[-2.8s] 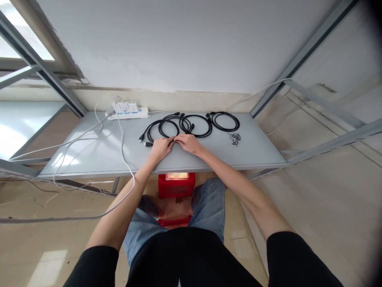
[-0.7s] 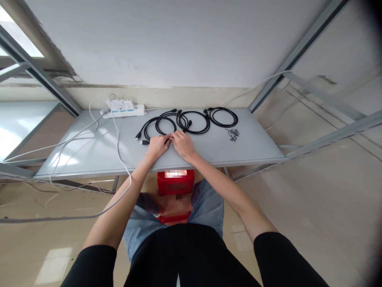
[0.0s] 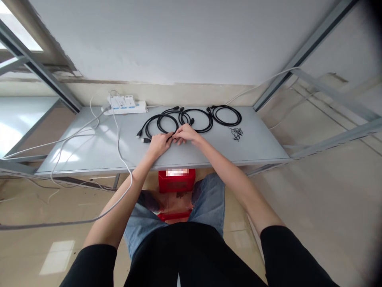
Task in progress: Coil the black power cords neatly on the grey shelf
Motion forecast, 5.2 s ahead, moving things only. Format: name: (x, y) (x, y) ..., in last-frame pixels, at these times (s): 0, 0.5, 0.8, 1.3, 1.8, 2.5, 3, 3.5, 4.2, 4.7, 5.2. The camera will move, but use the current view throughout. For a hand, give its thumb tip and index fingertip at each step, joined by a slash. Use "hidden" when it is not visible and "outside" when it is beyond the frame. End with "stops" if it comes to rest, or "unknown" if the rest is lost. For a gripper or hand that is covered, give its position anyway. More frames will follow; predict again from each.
long black power cord: (164, 126) (164, 127) (163, 127) (163, 126) (163, 126) (163, 126) (163, 126) (163, 126) (164, 126) (165, 126) (158, 145)
black twist tie: (173, 136) (173, 135) (173, 135) (173, 136) (170, 136) (170, 136) (170, 136) (173, 135) (175, 135) (170, 133) (154, 166)
left hand: (172, 138)/(173, 134) (173, 138)/(173, 136) (173, 138)/(174, 136) (172, 138)/(173, 135) (171, 138)/(171, 138) (172, 138)/(170, 138) (170, 139)/(170, 138) (173, 137)/(172, 136) (173, 138)/(173, 133) (172, 136)/(168, 137) (151, 162)/(149, 167)
right hand: (171, 138)/(174, 139) (173, 135)/(174, 138) (177, 135)/(175, 140) (177, 137)/(175, 140) (175, 138)/(171, 141) (177, 137)/(175, 140) (176, 135)/(175, 142) (176, 134)/(174, 136) (175, 136)/(178, 136) (194, 133)/(190, 121) (180, 153)/(180, 153)

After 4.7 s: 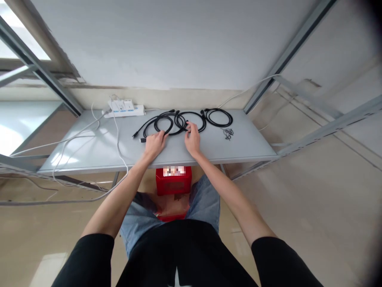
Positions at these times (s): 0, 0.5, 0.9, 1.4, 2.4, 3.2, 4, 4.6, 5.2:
long black power cord: (161, 127) (155, 143) (156, 129) (170, 117) (166, 125) stops
black twist tie: (167, 134) (151, 164) (139, 148) (144, 137) (151, 120) stops
left hand: (168, 135)/(164, 137) (148, 158)/(147, 164) (137, 139)/(137, 144) (150, 126)/(166, 118) (162, 141)/(167, 140) (166, 140)/(166, 144) stops
right hand: (188, 133)/(184, 122) (176, 151)/(176, 151) (177, 144)/(179, 140) (174, 133)/(172, 132) (177, 136)/(173, 134) (225, 134)/(224, 135) (227, 134)/(224, 134) (227, 131)/(224, 131) (229, 130)/(224, 132)

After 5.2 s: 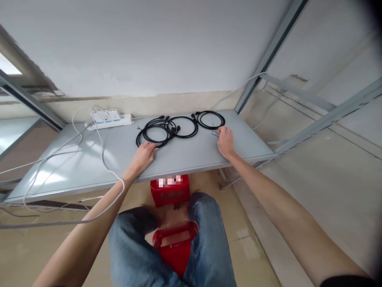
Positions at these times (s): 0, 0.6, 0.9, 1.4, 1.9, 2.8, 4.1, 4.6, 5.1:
black twist tie: (215, 133) (209, 133) (211, 128) (212, 131) (171, 137) (162, 138) (160, 142) (161, 143) (158, 144)
right hand: (222, 133)/(217, 134) (216, 136)/(211, 135) (213, 134)/(209, 133) (214, 133)/(211, 133) (173, 137)/(171, 139) (166, 139)/(161, 138) (162, 142)/(156, 144) (162, 140)/(158, 142) (163, 142)/(157, 145)

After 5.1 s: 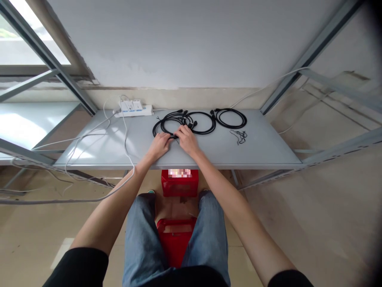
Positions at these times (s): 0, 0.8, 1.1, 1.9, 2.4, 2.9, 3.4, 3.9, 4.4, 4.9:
right hand: (178, 134)/(172, 136) (173, 141)/(172, 137) (176, 141)/(173, 139) (179, 139)/(172, 137) (175, 138)/(171, 135) stops

